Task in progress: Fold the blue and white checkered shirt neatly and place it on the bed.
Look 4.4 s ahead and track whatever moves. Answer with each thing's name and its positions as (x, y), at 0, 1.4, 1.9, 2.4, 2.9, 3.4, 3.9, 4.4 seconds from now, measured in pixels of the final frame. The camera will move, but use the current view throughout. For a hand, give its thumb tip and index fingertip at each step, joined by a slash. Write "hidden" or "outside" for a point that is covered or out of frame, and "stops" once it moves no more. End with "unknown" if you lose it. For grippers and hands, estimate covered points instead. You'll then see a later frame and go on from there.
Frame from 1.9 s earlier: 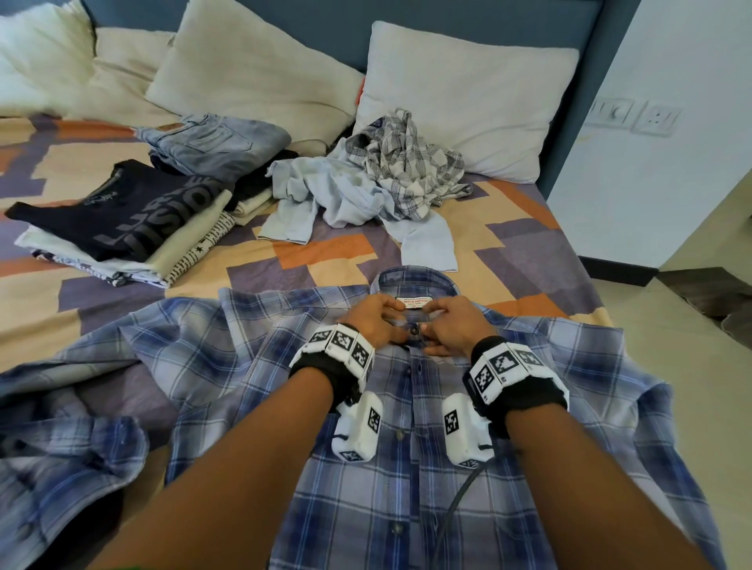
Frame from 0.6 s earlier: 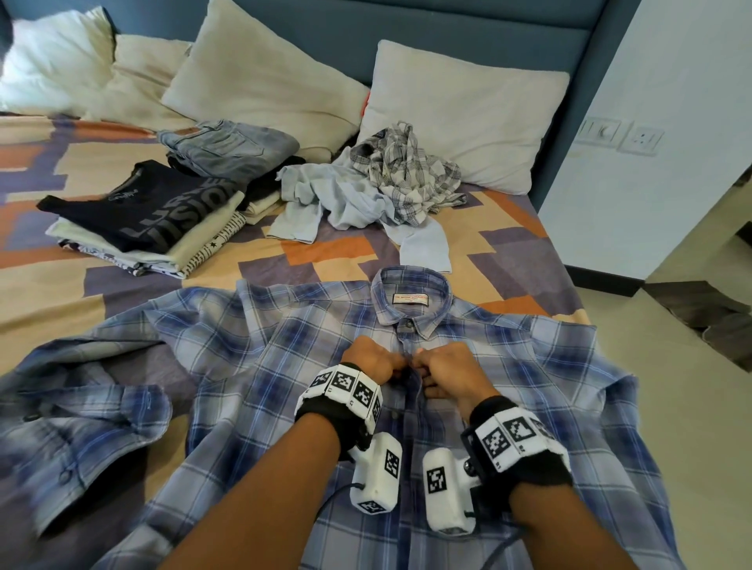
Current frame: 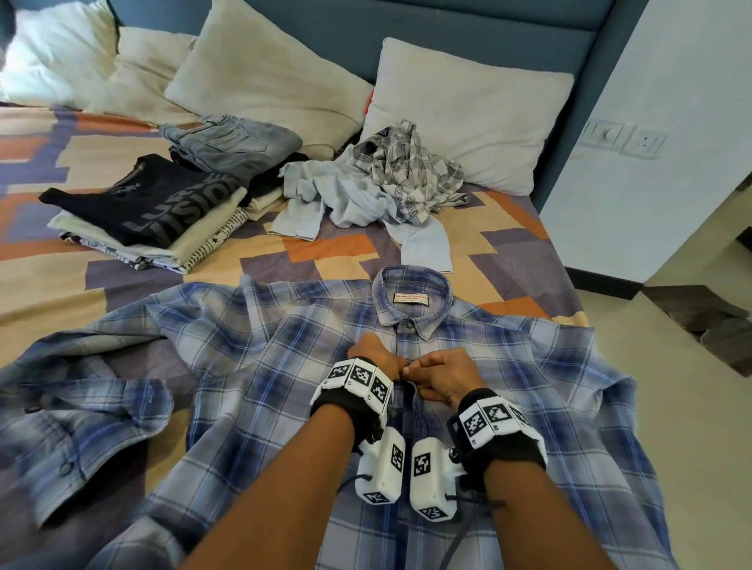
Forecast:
blue and white checkered shirt: (405, 452) (407, 479) (409, 482) (408, 485) (408, 486) (403, 487) (398, 494) (390, 474)
left hand: (404, 359)/(384, 361) (398, 414)/(380, 421) (406, 401)/(391, 409) (409, 391)/(392, 412) (394, 409)/(383, 410) (391, 407)/(389, 425) (361, 395)/(343, 390) (253, 358)/(223, 358)
right hand: (400, 377)/(407, 376) (425, 430)/(423, 442) (415, 422)/(408, 419) (405, 419)/(412, 419) (405, 425)/(410, 428) (416, 413)/(405, 428) (420, 418)/(422, 426) (532, 403)/(579, 412)

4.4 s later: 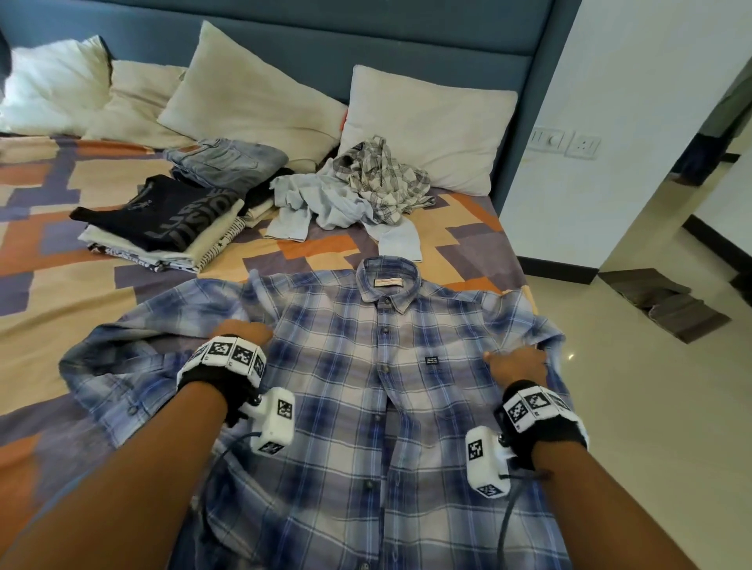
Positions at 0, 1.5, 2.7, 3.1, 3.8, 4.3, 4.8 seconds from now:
blue and white checkered shirt: (382, 417) (400, 382) (401, 387) (399, 390) (395, 392) (398, 395) (390, 400)
left hand: (266, 336)/(241, 340) (390, 344)/(377, 348) (387, 352)/(387, 350) (378, 355)/(379, 351) (396, 350)/(383, 342) (397, 350)/(378, 360) (393, 394)/(375, 402)
right hand: (489, 354)/(526, 359) (403, 357)/(406, 360) (395, 360)/(396, 360) (405, 354)/(397, 355) (401, 361)/(395, 364) (403, 365)/(398, 363) (382, 403)/(403, 401)

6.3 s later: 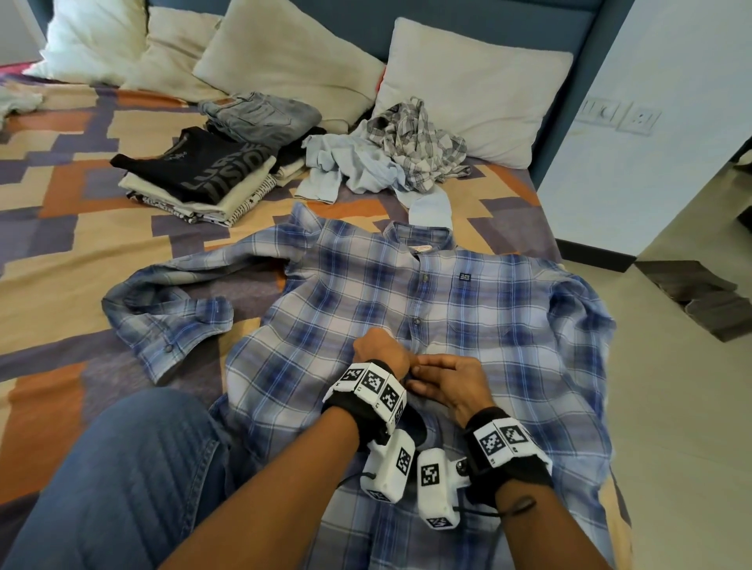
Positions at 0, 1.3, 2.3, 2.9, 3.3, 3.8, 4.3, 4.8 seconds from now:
blue and white checkered shirt: (417, 347) (411, 370) (412, 372) (410, 362) (416, 335) (412, 330) (416, 305) (416, 303)
left hand: (413, 356)/(398, 356) (418, 349)/(404, 352) (408, 350)/(393, 342) (328, 280)/(304, 273) (312, 206)/(294, 188) (382, 269)/(389, 266) (415, 313)/(391, 315) (408, 314)/(396, 317)
right hand: (413, 374)/(413, 366) (414, 364)/(417, 371) (423, 360)/(415, 361) (519, 320)/(536, 326) (561, 248)/(563, 246) (431, 297)/(433, 296) (422, 328)/(416, 331) (416, 318)/(411, 332)

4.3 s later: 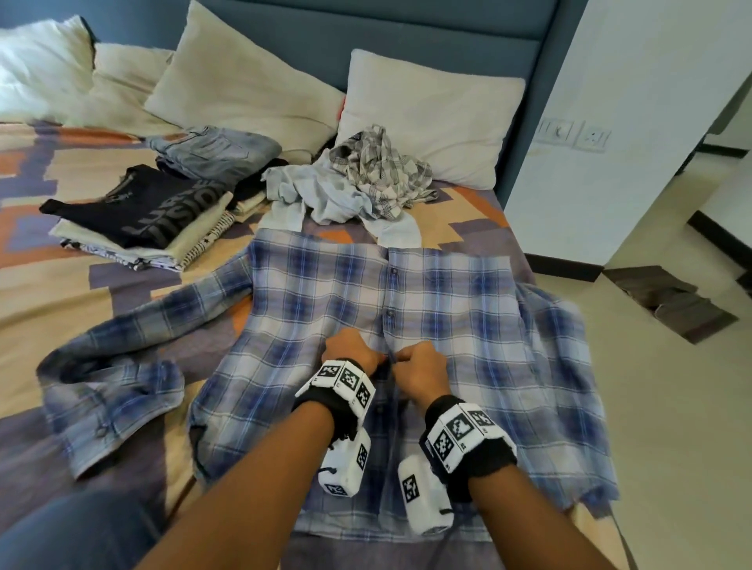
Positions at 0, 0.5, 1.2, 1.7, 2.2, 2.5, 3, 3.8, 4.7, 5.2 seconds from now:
blue and white checkered shirt: (390, 347) (389, 345) (389, 343) (387, 340) (386, 348) (387, 357) (386, 364) (386, 362) (387, 360) (386, 370)
left hand: (389, 354)/(364, 359) (382, 356)/(369, 361) (380, 358)/(368, 359) (369, 352)/(363, 356) (371, 371)/(366, 374) (374, 409)/(373, 413) (383, 416)/(377, 432) (367, 419)/(370, 407) (379, 415)/(355, 395) (282, 340)/(286, 340)
right hand: (398, 372)/(392, 375) (391, 360)/(387, 377) (385, 371)/(388, 369) (389, 369)/(383, 368) (363, 383)/(388, 371) (388, 416)/(398, 420) (389, 414)/(401, 448) (386, 428)/(386, 438) (393, 423)/(392, 435) (454, 380)/(444, 378)

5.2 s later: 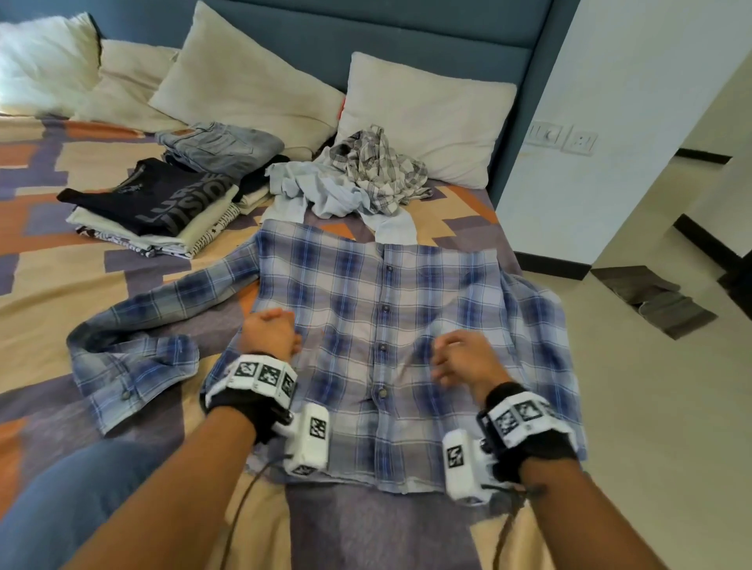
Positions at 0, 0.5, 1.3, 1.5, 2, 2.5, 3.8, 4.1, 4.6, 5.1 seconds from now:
blue and white checkered shirt: (383, 347) (382, 354) (392, 398) (395, 399) (395, 399) (393, 375) (551, 10) (469, 344) (517, 337) (519, 378)
left hand: (288, 320)/(292, 319) (281, 302)/(259, 295) (213, 398)/(193, 376) (339, 422)/(341, 378) (346, 375)/(333, 358) (312, 277)/(296, 275) outside (278, 174)/(271, 177) (526, 163)/(551, 48) (413, 100)/(478, 84)
right hand: (444, 357)/(435, 354) (487, 329)/(510, 328) (609, 436)/(638, 438) (493, 434)/(505, 392) (479, 377)/(496, 345) (459, 300)/(463, 302) outside (689, 258)/(697, 290) outside/(708, 46) (629, 373)/(626, 383)

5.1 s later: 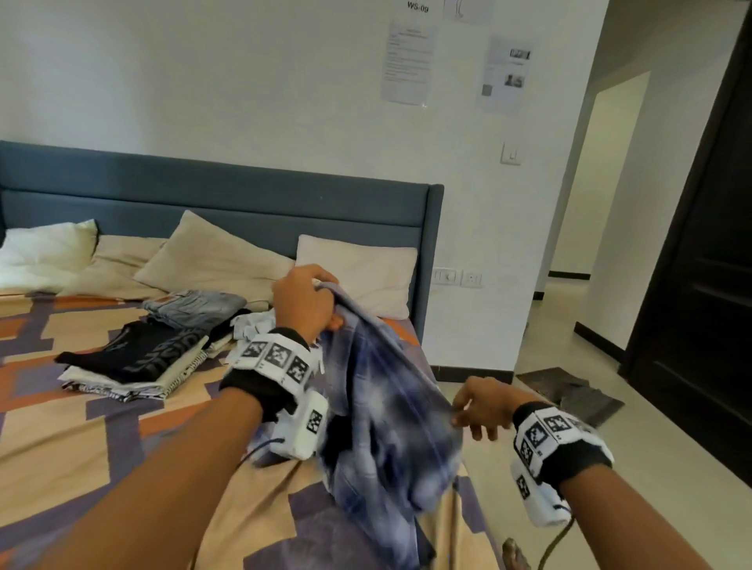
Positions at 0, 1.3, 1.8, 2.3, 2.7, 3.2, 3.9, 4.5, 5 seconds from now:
blue and white checkered shirt: (382, 423) (296, 388) (295, 406) (293, 422) (341, 440) (336, 438) (277, 450) (312, 467) (296, 272)
left hand: (314, 297)/(340, 290) (261, 287)/(286, 296) unknown
right hand: (455, 420)/(458, 428) (305, 476)/(311, 458) (278, 430)/(300, 398) (402, 365)/(394, 354) (387, 343)/(390, 332) (445, 403)/(435, 392) (403, 443)/(392, 453) (358, 477)/(358, 464) (418, 290)/(410, 279)

